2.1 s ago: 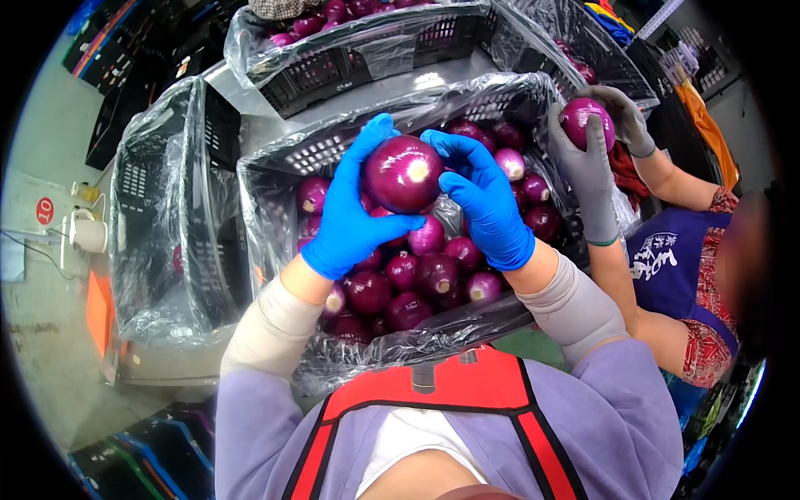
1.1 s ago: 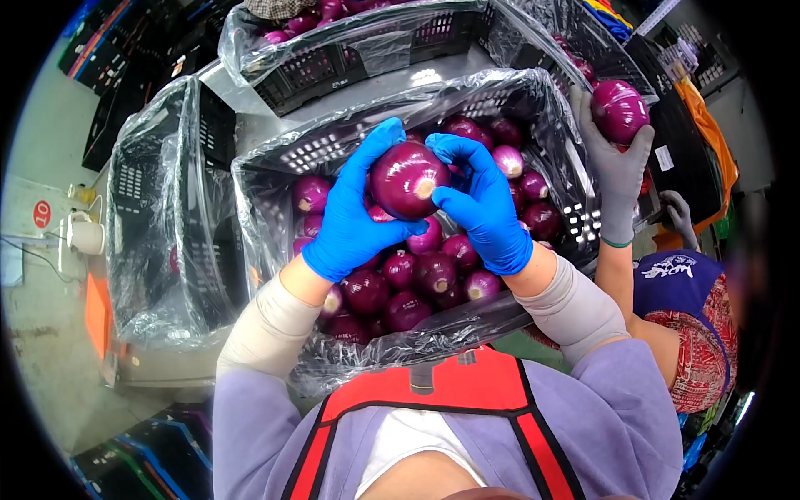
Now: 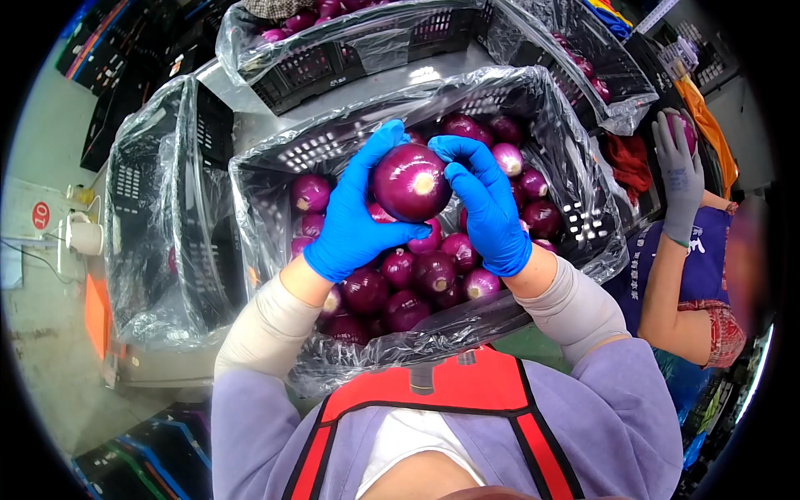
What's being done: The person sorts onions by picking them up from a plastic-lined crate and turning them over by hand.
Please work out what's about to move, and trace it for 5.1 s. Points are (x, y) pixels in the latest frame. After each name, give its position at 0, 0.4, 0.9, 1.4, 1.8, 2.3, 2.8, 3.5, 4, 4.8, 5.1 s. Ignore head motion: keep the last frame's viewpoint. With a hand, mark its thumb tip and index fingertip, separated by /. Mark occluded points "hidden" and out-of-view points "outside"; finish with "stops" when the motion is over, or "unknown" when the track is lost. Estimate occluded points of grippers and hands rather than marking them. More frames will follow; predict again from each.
large dark red onion: (411, 182) (412, 180) (411, 179) (397, 159) (405, 175) (390, 169) (548, 36) (605, 76) hidden hidden hidden
glossy magenta onion: (384, 225) (384, 225) (384, 225) (384, 225) (384, 225) (384, 225) (384, 225) (384, 225) (387, 219) (400, 202) (418, 169)
right hand: (449, 176)/(436, 149) (449, 170)/(438, 144) (453, 164)/(434, 143) (409, 199)/(426, 128) (400, 216)/(419, 126) (399, 213)/(415, 128) (546, 64)/(562, 18) (585, 83)/(583, 72) (593, 156)/(584, 145) (614, 76)/(595, 51) (585, 7)/outside

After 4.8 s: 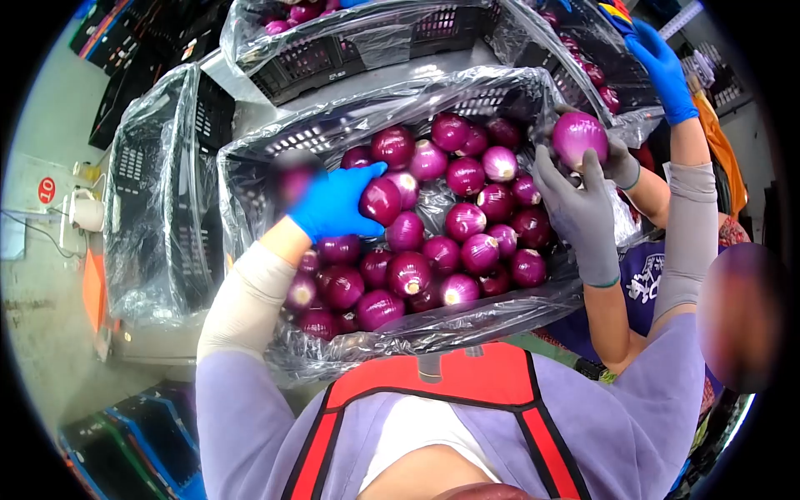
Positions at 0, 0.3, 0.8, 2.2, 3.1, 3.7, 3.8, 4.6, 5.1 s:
glossy magenta onion: (379, 201) (387, 170) (370, 152) (382, 165) (370, 170) (375, 167) (377, 167) (373, 171) (370, 170)
left hand: (378, 231)/(382, 165) (377, 200)/(390, 140) (340, 135)/(382, 136) (382, 217)/(339, 102) (350, 182)/(362, 124) (383, 227)/(328, 105) (383, 229)/(326, 101) (368, 223)/(349, 116) unknown
right hand: (611, 79)/(592, 51) outside (373, 190)/(383, 111) (371, 214)/(405, 105) (363, 212)/(374, 119) (374, 197)/(399, 117) (370, 209)/(402, 112) (368, 218)/(391, 116) (369, 217)/(384, 122)

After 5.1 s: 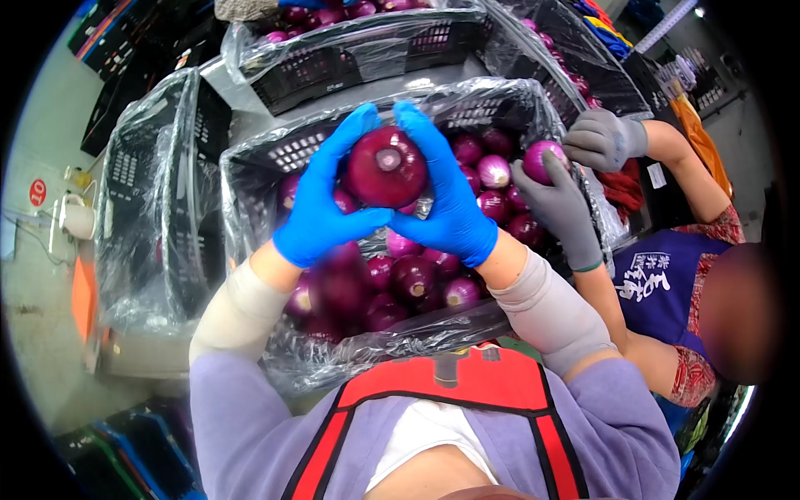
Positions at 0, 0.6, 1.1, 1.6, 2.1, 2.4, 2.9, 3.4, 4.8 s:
glossy magenta onion: (386, 167) (520, 105) (588, 81) (582, 85) (586, 93) hidden hidden hidden hidden
dark onion with tan root: (414, 279) (414, 279) (414, 279) (414, 279) (414, 279) (414, 279) (414, 279) (406, 255) (392, 202)
right hand: (384, 213)/(404, 120) outside (525, 179)/(527, 157) (538, 146)/(536, 117) (578, 97)/(581, 83) (580, 62)/(582, 50) (416, 278)/(366, 245) (419, 279)/(387, 233) (394, 235)/(418, 158)

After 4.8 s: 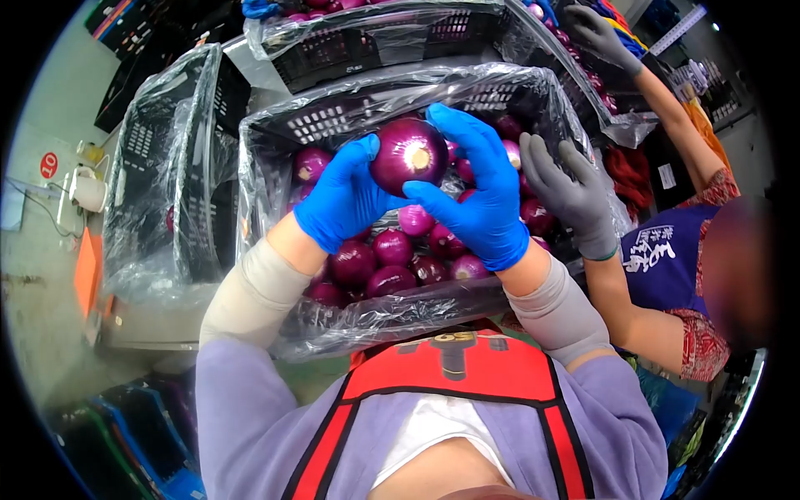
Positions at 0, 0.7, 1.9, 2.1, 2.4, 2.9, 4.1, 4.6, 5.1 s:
dark onion with tan root: (409, 157) (400, 146) (416, 154) (424, 155) (430, 146) (404, 136) (446, 129) (603, 25) (602, 82)
left hand: (370, 133)/(418, 133) (385, 143)/(398, 114) (430, 216)/(363, 82) (427, 227)/(373, 86) (356, 128)/(397, 104) (416, 186)/(371, 89) (375, 142)/(376, 98) (409, 192)/(424, 148) (400, 223)/(415, 179)
right hand: (410, 187)/(436, 112) (434, 169)/(437, 139) (457, 147)/(402, 127) (475, 152)/(407, 126) (451, 178)/(456, 89) (435, 160)/(438, 105) (439, 175)/(478, 93) (592, 32)/(613, 14) (601, 116)/(579, 91)

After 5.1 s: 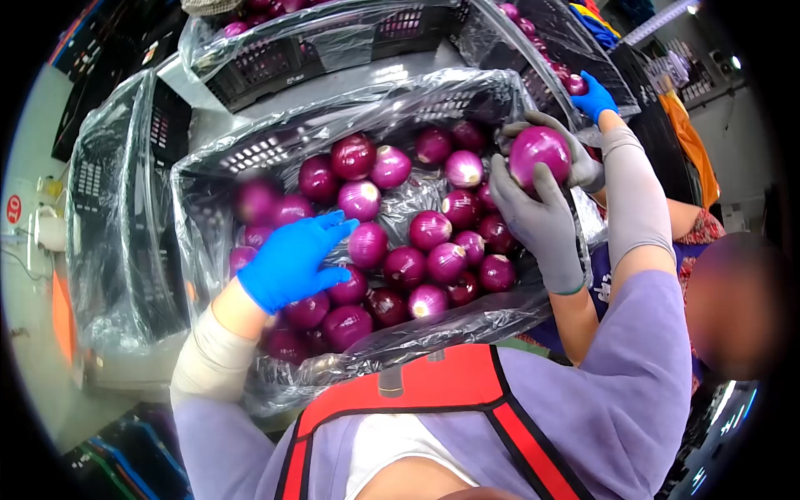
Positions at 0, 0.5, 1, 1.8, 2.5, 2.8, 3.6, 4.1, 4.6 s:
dark onion with tan root: (576, 85) (562, 85) (567, 104) hidden hidden hidden hidden hidden hidden
large burgundy onion: (354, 156) (354, 156) (354, 156) (342, 172) (325, 198) (308, 195) (331, 197) (342, 195) (324, 216)
left hand: (345, 274)/(358, 223) (348, 274)/(358, 222) (333, 257)/(337, 214) (278, 166)/(270, 141) (321, 237)/(304, 158) (309, 255)/(282, 146) (356, 265)/(291, 149) (269, 235)/(327, 168) (243, 237)/(342, 183)
right hand: (574, 122)/(550, 95) (563, 162)/(493, 149) (579, 124)/(525, 96) (344, 199)/(374, 166) (331, 254)/(339, 151) (368, 229)/(382, 118) (384, 178)/(321, 178) (338, 262)/(397, 136) (327, 272)/(350, 174)

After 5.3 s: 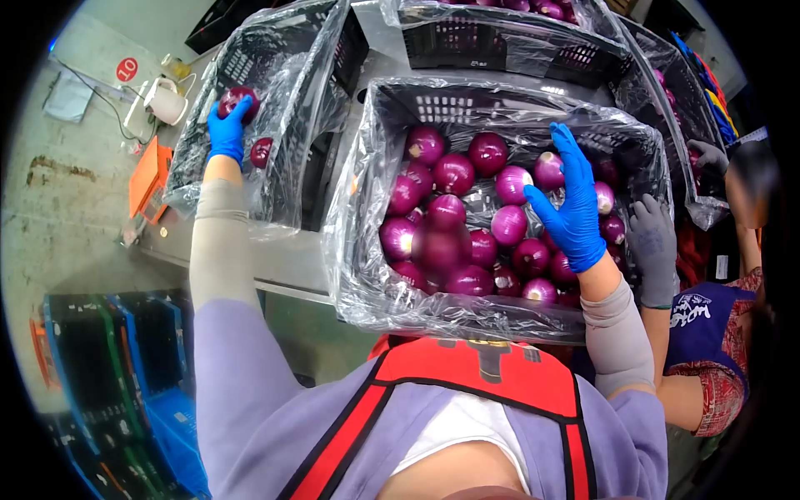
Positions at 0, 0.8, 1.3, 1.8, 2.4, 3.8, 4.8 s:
purple onion with pale end: (400, 237) (400, 237) (404, 237) (511, 154) (500, 156) (317, 51) hidden
left hand: (246, 99)/(234, 94) (284, 107)/(279, 116) (307, 52)/(277, 11) (482, 116)/(499, 123) (475, 116)/(511, 134) (306, 45)/(296, 28) (275, 105)/(275, 111)
right hand: (531, 189)/(560, 131) (452, 240)/(441, 208) (405, 256)/(393, 206) (506, 189)/(530, 122) (486, 184)/(528, 119) (496, 204)/(494, 186) (441, 273)/(425, 222)

